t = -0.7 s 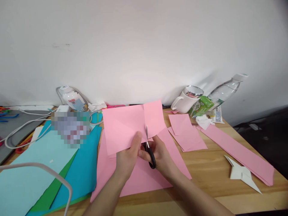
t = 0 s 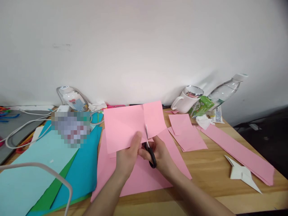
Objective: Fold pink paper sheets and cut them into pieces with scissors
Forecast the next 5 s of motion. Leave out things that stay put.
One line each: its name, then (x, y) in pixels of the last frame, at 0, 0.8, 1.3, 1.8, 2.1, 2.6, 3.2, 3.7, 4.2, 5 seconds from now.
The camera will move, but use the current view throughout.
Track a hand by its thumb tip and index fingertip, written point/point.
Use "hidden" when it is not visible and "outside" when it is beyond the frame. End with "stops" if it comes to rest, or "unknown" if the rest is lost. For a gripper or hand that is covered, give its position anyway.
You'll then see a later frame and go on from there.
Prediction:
black-handled scissors: (149, 148) (149, 148) (149, 148) (149, 147) (151, 146) (145, 149) (162, 135) (177, 129) (175, 129) (147, 155)
pink paper sheet: (134, 126) (135, 126) (134, 126) (135, 126) (137, 127) (125, 125) (117, 124) (140, 126) (142, 137) (126, 114)
left hand: (139, 133)/(130, 126) (139, 132)/(140, 135) (139, 132)/(138, 133) (139, 131)/(138, 133) (139, 133)/(135, 128) (128, 128)/(126, 124) (122, 126)/(121, 118) (133, 135)/(129, 133) (115, 124)/(134, 127) (134, 127)/(134, 130)
right hand: (136, 153)/(143, 142) (136, 151)/(142, 139) (136, 151)/(142, 140) (136, 151)/(142, 140) (137, 151)/(146, 143) (134, 160)/(140, 144) (153, 134)/(154, 129) (164, 126)/(168, 117) (162, 129)/(166, 118) (135, 163)/(139, 149)

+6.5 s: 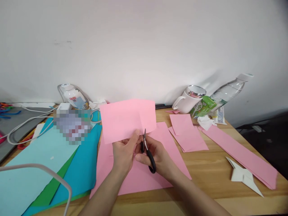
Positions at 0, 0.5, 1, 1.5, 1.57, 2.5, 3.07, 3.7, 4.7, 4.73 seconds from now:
left hand: (140, 130)/(139, 135) (139, 131)/(137, 131) (139, 131)/(136, 131) (140, 131)/(136, 136) (140, 131)/(136, 136) (140, 131)/(136, 132) (141, 133)/(135, 132) (139, 130)/(135, 131) (138, 131)/(129, 126) (138, 131)/(129, 126)

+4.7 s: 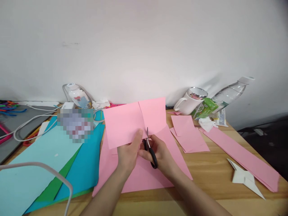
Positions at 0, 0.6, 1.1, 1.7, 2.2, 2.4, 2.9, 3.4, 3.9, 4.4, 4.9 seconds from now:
left hand: (141, 130)/(132, 126) (140, 130)/(132, 128) (140, 130)/(131, 126) (140, 130)/(132, 129) (139, 131)/(132, 128) (140, 131)/(133, 130) (139, 129)/(132, 125) (141, 130)/(133, 125) (140, 130)/(134, 126) (142, 131)/(137, 133) (143, 131)/(139, 138)
right hand: (136, 155)/(143, 144) (136, 156)/(143, 143) (136, 155)/(143, 144) (136, 154)/(143, 144) (136, 153)/(143, 146) (136, 153)/(144, 146) (136, 153)/(143, 142) (137, 151)/(147, 144) stops

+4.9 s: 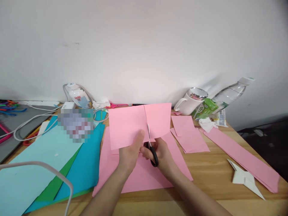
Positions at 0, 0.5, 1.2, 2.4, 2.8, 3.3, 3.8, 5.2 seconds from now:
black-handled scissors: (151, 146) (151, 146) (153, 146) (153, 145) (147, 152) (176, 128) (170, 131) (166, 131)
pink paper sheet: (140, 125) (140, 125) (143, 126) (143, 126) (126, 122) (118, 121) (116, 122) (139, 121)
pink paper square with diagonal crease: hidden hidden hidden hidden hidden (150, 123) (151, 118) (145, 137)
left hand: (143, 131)/(139, 138) (144, 131)/(140, 139) (147, 133)/(143, 138) (148, 132)/(148, 151) (132, 126)/(132, 118) (126, 127)/(125, 116) (125, 123)/(123, 118) (131, 123)/(130, 121)
right hand: (138, 149)/(144, 140) (138, 150)/(144, 140) (139, 147)/(145, 148) (141, 146)/(150, 156) (142, 165)/(141, 155) (168, 124)/(168, 124) (159, 127)/(161, 123) (152, 133)/(156, 126)

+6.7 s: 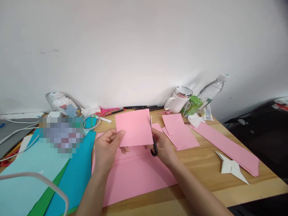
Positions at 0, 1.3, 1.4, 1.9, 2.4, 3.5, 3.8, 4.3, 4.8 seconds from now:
black-handled scissors: (153, 140) (154, 140) (153, 141) (154, 138) (155, 137) (155, 137) (155, 137) (156, 137) (163, 130)
pink paper sheet: (134, 128) (133, 128) (133, 128) (136, 130) (136, 131) (136, 130) (136, 131) (137, 131) (140, 126)
left hand: (125, 132)/(126, 135) (125, 133)/(124, 136) (125, 132)/(125, 136) (127, 133)/(127, 135) (127, 134)/(127, 136) (128, 133)/(127, 136) (128, 133)/(128, 135) (129, 134)/(129, 136) (123, 129)/(124, 129)
right hand: (146, 146)/(149, 141) (140, 145)/(143, 139) (139, 146)/(143, 139) (149, 145)/(148, 141) (145, 143)/(145, 140) (144, 143)/(143, 139) (145, 143)/(143, 139) (144, 143)/(146, 140) (154, 128)/(156, 124)

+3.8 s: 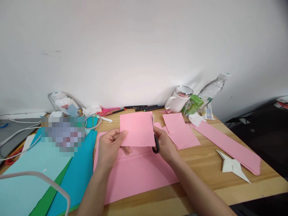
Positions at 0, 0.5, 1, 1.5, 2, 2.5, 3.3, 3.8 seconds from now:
black-handled scissors: (155, 136) (156, 136) (164, 129) (183, 126) (150, 144) (166, 133) (163, 131) (153, 137)
pink paper sheet: (137, 129) (137, 130) (141, 124) (170, 120) (174, 132) stops
pink paper square with diagonal crease: hidden hidden (138, 141) (140, 131) (138, 130) (151, 121) (137, 124) (129, 126)
left hand: (129, 132)/(129, 134) (130, 133)/(129, 135) (124, 128)/(124, 128) (133, 136)/(134, 139) (129, 131)/(121, 123) (143, 138)/(141, 136) (131, 135)/(126, 118) (130, 132)/(130, 129)
right hand: (145, 142)/(144, 138) (144, 141)/(147, 139) (155, 127)/(157, 123) (175, 122)/(182, 121) (141, 144)/(146, 136) (155, 127)/(160, 130) (153, 127)/(157, 124) (141, 137)/(144, 134)

